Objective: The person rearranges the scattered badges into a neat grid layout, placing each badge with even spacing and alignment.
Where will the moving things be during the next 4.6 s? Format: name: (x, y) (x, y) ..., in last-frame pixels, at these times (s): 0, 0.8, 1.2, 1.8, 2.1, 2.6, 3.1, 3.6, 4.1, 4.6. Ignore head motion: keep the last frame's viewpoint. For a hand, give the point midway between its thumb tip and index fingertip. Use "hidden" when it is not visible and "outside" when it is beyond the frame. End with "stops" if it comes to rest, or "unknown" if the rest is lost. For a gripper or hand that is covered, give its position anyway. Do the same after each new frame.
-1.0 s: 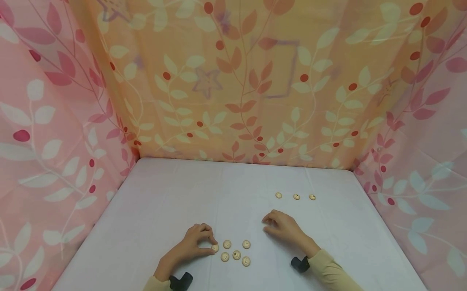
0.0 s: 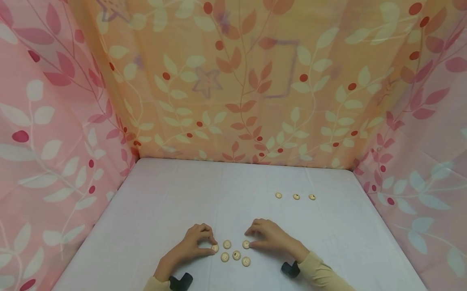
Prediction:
round cream badge: (246, 244) (246, 244) (246, 244) (251, 240) (254, 237) (260, 231) (267, 225) (275, 216) (279, 211) (280, 208)
right hand: (246, 242) (245, 249) (245, 248) (249, 243) (253, 240) (259, 234) (266, 227) (274, 219) (278, 213) (279, 210)

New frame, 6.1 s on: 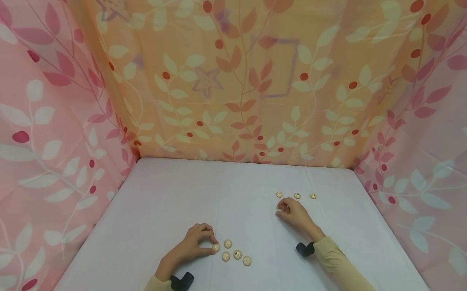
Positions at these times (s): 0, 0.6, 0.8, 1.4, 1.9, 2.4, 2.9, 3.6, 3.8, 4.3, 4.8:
round cream badge: (247, 261) (247, 261) (247, 261) (247, 261) (247, 261) (247, 261) (247, 261) (247, 261) (248, 260) (253, 254) (258, 246)
right hand: (277, 212) (265, 223) (260, 227) (250, 238) (247, 247) (246, 257) (245, 261) (246, 265) (247, 264) (252, 257) (258, 249)

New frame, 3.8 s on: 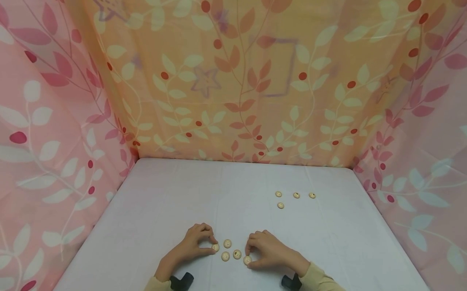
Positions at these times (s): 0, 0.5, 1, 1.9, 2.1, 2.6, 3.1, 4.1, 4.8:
round cream badge: (247, 259) (253, 253) (258, 246) (268, 236) (269, 235) (276, 230) (284, 222) (295, 209) (299, 207)
right hand: (246, 264) (251, 257) (257, 248) (268, 240) (269, 239) (276, 233) (284, 225) (296, 212) (300, 209)

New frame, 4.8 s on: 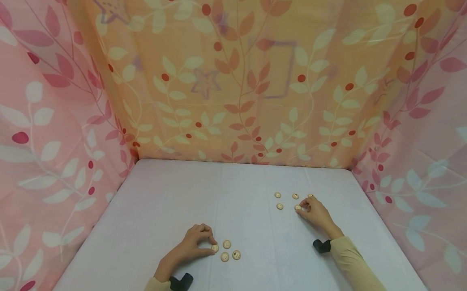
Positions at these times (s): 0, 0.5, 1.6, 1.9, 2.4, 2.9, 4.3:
right hand: (299, 210) (299, 210) (291, 215) (286, 217) (277, 221) (265, 227) (241, 247)

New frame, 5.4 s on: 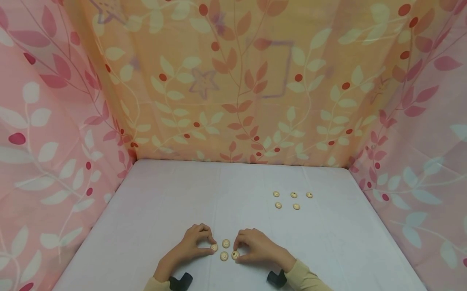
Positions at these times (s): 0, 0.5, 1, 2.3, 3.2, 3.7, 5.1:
round cream badge with dark mark: (235, 255) (236, 254) (243, 248) (268, 234) (286, 222) (296, 218) (314, 208)
right hand: (234, 258) (235, 256) (242, 252) (268, 237) (287, 225) (296, 219) (314, 210)

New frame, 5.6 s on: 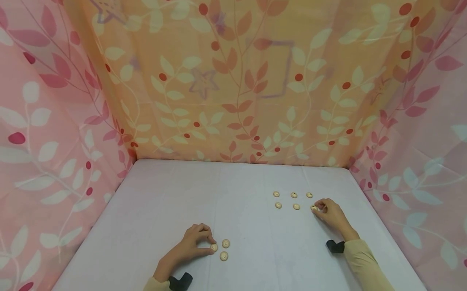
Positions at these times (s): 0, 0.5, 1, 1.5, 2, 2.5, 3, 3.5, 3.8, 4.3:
right hand: (315, 209) (312, 210) (304, 212) (294, 213) (282, 216) (268, 222) (253, 229) (238, 237) (230, 240) (223, 245)

